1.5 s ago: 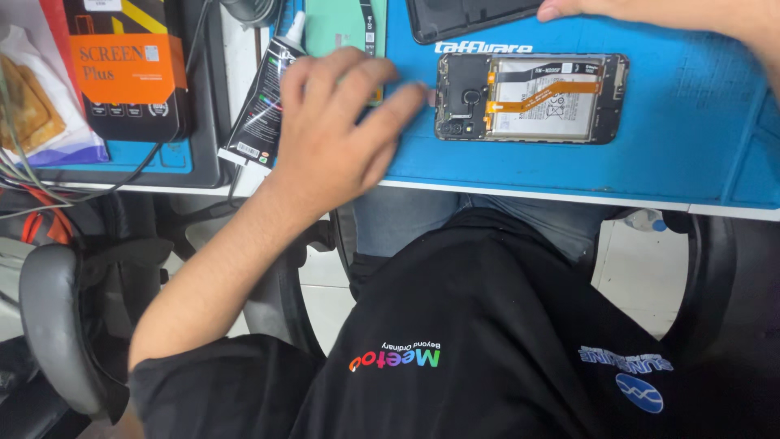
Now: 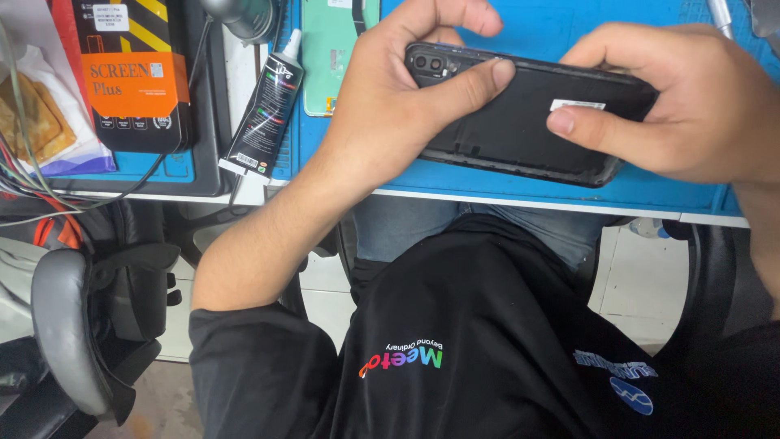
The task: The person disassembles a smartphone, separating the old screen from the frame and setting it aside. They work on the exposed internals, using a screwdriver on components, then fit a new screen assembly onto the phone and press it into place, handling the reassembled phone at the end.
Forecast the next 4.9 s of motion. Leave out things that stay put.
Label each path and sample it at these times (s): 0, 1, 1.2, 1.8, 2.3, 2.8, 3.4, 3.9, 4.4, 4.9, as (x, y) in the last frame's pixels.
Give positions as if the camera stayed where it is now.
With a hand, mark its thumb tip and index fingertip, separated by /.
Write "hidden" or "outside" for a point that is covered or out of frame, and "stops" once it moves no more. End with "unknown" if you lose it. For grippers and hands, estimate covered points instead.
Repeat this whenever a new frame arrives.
smartphone body with new screen: hidden (533, 120) (544, 106) (652, 84) (491, 136) (489, 140) (528, 170) (523, 172) (518, 171) (508, 154)
black phone back cover: (526, 117) (281, 46) (280, 48) (475, 129) hidden hidden (527, 131) (529, 142) (517, 142) hidden
left hand: (505, 76)/(495, 25) (185, 28)/outside (194, 24)/outside (397, 61)/(435, 69) (386, 59)/(455, 83) (452, 131)/(461, 87) (448, 167)/(445, 115) (447, 160)/(440, 121) (462, 165)/(464, 130) (455, 129)/(458, 101)
right hand: (560, 126)/(568, 98) (553, 119)/(545, 95) (582, 88)/(546, 90) (722, 31)/(594, 55) (501, 196)/(502, 141) (496, 202)/(522, 126) (598, 210)/(618, 119) (620, 175)/(604, 136) (549, 171)/(543, 131) (560, 150)/(551, 123)

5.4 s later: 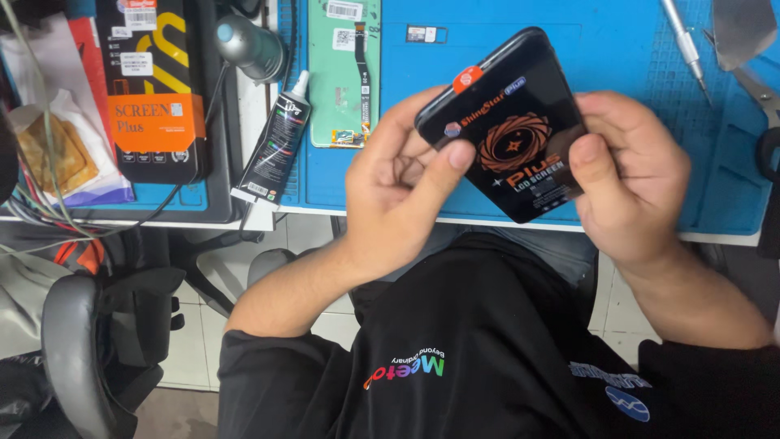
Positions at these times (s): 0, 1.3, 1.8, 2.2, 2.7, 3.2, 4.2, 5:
smartphone body with new screen: (514, 132) (485, 152) (487, 150) (492, 160) (502, 154) (515, 152) (512, 145) (503, 142)
black phone back cover: hidden (483, 166) (487, 163) (477, 170) (499, 179) hidden hidden (499, 161)
left hand: (462, 152)/(451, 95) (476, 170)/(467, 151) (490, 177)/(480, 125) (493, 181)/(489, 157) (459, 181)/(447, 160) (464, 181)/(452, 164) (505, 195)/(501, 170) (474, 175)/(464, 127)
right hand: (585, 144)/(579, 109) (517, 152)/(509, 146) (501, 161)/(516, 133) (535, 150)/(510, 149) (569, 166)/(588, 149) (558, 176)/(587, 127) (541, 163)/(544, 164) (523, 155)/(529, 133)

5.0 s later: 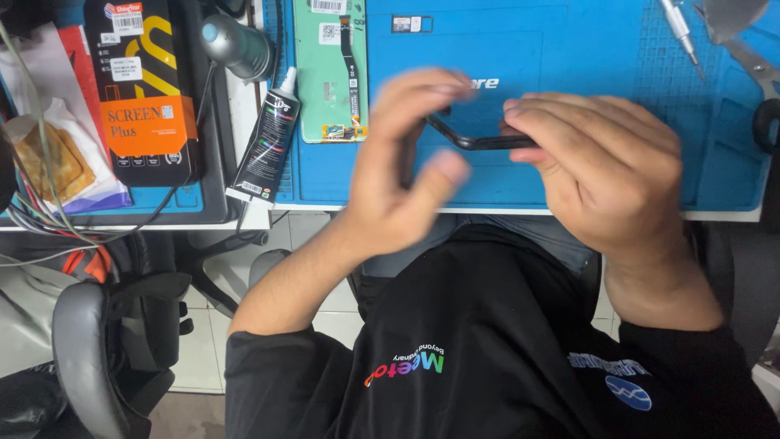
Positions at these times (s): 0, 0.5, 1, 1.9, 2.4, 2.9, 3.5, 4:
smartphone body with new screen: (490, 124) (479, 130) (490, 123) (518, 174) (536, 164) (516, 125) (483, 169) (487, 207)
black phone back cover: (487, 144) (479, 143) (489, 137) (520, 177) (536, 164) (538, 135) (511, 179) (492, 218)
left hand: (461, 159)/(449, 111) (472, 150)/(459, 135) (451, 144)/(438, 126) (478, 217)/(522, 155) (463, 205)/(534, 155) (501, 200)/(489, 109) (487, 187)/(505, 119) (480, 193)/(513, 184)
right hand: (512, 138)/(516, 114) (495, 148)/(502, 118) (527, 139)/(537, 124) (569, 137)/(588, 119) (601, 150)/(596, 71) (521, 171)/(598, 41) (524, 178)/(561, 59) (509, 192)/(515, 155)

